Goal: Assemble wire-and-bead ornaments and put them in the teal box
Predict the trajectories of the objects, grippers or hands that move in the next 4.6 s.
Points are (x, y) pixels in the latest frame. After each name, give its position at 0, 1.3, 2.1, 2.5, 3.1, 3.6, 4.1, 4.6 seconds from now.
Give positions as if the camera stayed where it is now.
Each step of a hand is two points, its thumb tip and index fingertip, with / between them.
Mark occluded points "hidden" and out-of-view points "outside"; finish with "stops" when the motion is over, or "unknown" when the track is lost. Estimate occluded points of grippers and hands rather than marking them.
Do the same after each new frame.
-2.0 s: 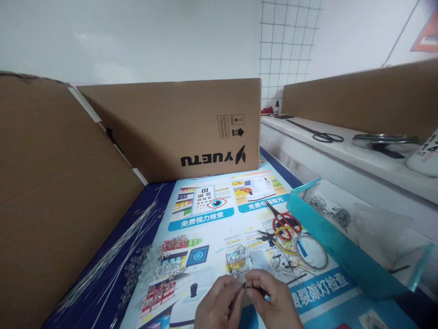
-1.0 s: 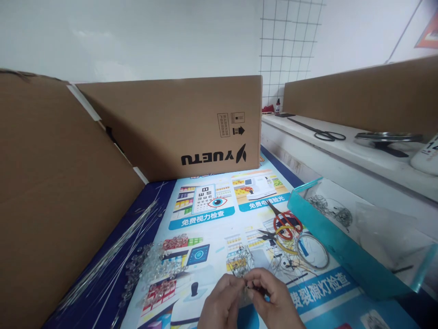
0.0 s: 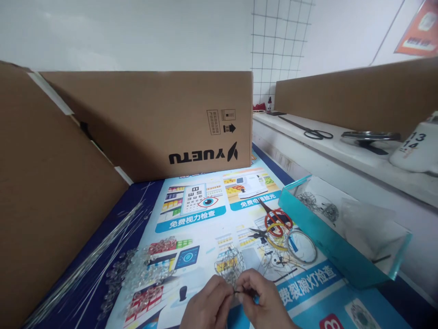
wire-and-bead ornament: (231, 267) (232, 265) (233, 263) (235, 261) (239, 257) (234, 257) stops
left hand: (228, 293)/(233, 301) (229, 290)/(228, 302) (228, 287)/(229, 299) (228, 287)/(237, 285) (233, 288)/(242, 280) (234, 286)/(242, 279) (233, 283)/(238, 273) (233, 284)/(238, 281)
right hand: (245, 299)/(238, 293) (239, 293)/(238, 293) (242, 287)/(238, 288) (242, 284)/(238, 285) (247, 276)/(244, 275) (241, 276)/(241, 274) (241, 277)/(242, 277) (242, 281)/(241, 278)

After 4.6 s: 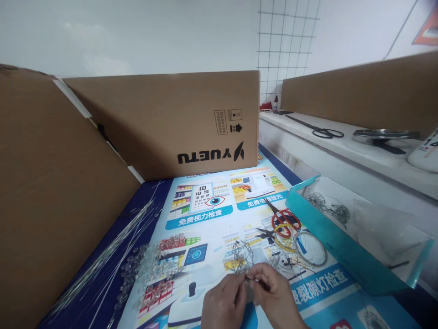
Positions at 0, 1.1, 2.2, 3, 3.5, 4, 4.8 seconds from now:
wire-and-bead ornament: (240, 259) (241, 263) (246, 262) (244, 264) (242, 266) (244, 267) (246, 270)
left hand: (240, 283)/(246, 280) (248, 294)/(246, 301) (251, 288)/(252, 297) (245, 291)/(249, 296) (245, 299)/(251, 298) (243, 297)/(248, 303) (238, 296)/(240, 301)
right hand: (250, 281)/(249, 278) (257, 282)/(252, 279) (260, 291)/(248, 292) (252, 296)/(256, 280) (252, 296)/(255, 283) (253, 305)/(256, 290) (255, 292)/(247, 297)

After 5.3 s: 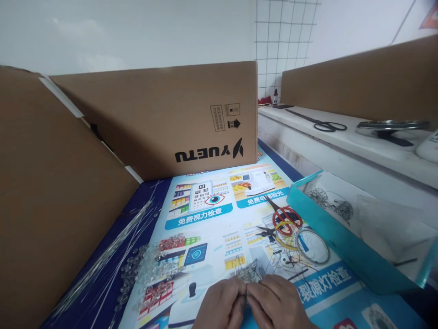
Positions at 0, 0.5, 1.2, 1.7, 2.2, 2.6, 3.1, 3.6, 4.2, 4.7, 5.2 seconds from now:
left hand: (239, 296)/(245, 302) (239, 298)/(242, 303) (241, 298)/(243, 303) (235, 301)/(240, 302) (232, 307)/(244, 304) (238, 295)/(244, 299) (243, 290)/(245, 297) (240, 292)/(245, 297) (244, 297)/(246, 304) stops
right hand: (254, 294)/(246, 289) (256, 293)/(248, 291) (258, 294)/(248, 289) (253, 295)/(245, 297) (253, 295)/(252, 310) (257, 291)/(253, 305) (254, 294)/(250, 312) (256, 291)/(248, 294) (259, 293)/(256, 304) (257, 290)/(248, 294) (257, 296)/(253, 311)

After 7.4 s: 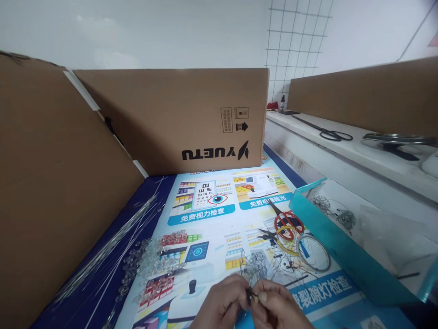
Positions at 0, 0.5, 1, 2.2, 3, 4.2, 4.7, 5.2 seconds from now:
wire-and-bead ornament: (255, 270) (244, 259) (246, 263) (241, 260) (248, 263) stops
left hand: (243, 297)/(244, 314) (235, 286)/(245, 294) (243, 291)/(242, 300) (240, 291)/(241, 301) (237, 295)/(240, 305) (235, 288)/(241, 293) (234, 285)/(238, 290) (238, 283)/(240, 293)

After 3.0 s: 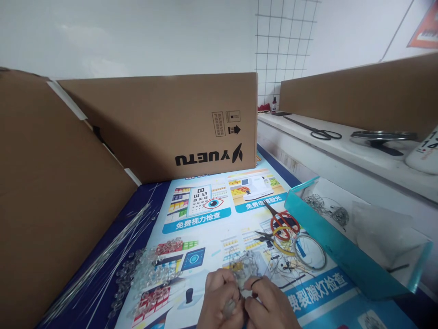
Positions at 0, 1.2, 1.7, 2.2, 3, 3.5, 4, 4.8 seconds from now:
left hand: (234, 301)/(237, 310) (232, 294)/(238, 298) (231, 290)/(235, 295) (234, 288)/(237, 298) (234, 293)/(237, 306) (235, 291)/(237, 302) (235, 286)/(234, 296) (240, 290)/(237, 301)
right hand: (255, 299)/(247, 310) (252, 296)/(245, 302) (253, 294)/(246, 298) (251, 290)/(243, 295) (248, 295)/(245, 306) (250, 292)/(245, 303) (241, 301)/(236, 299) (247, 301)/(242, 306)

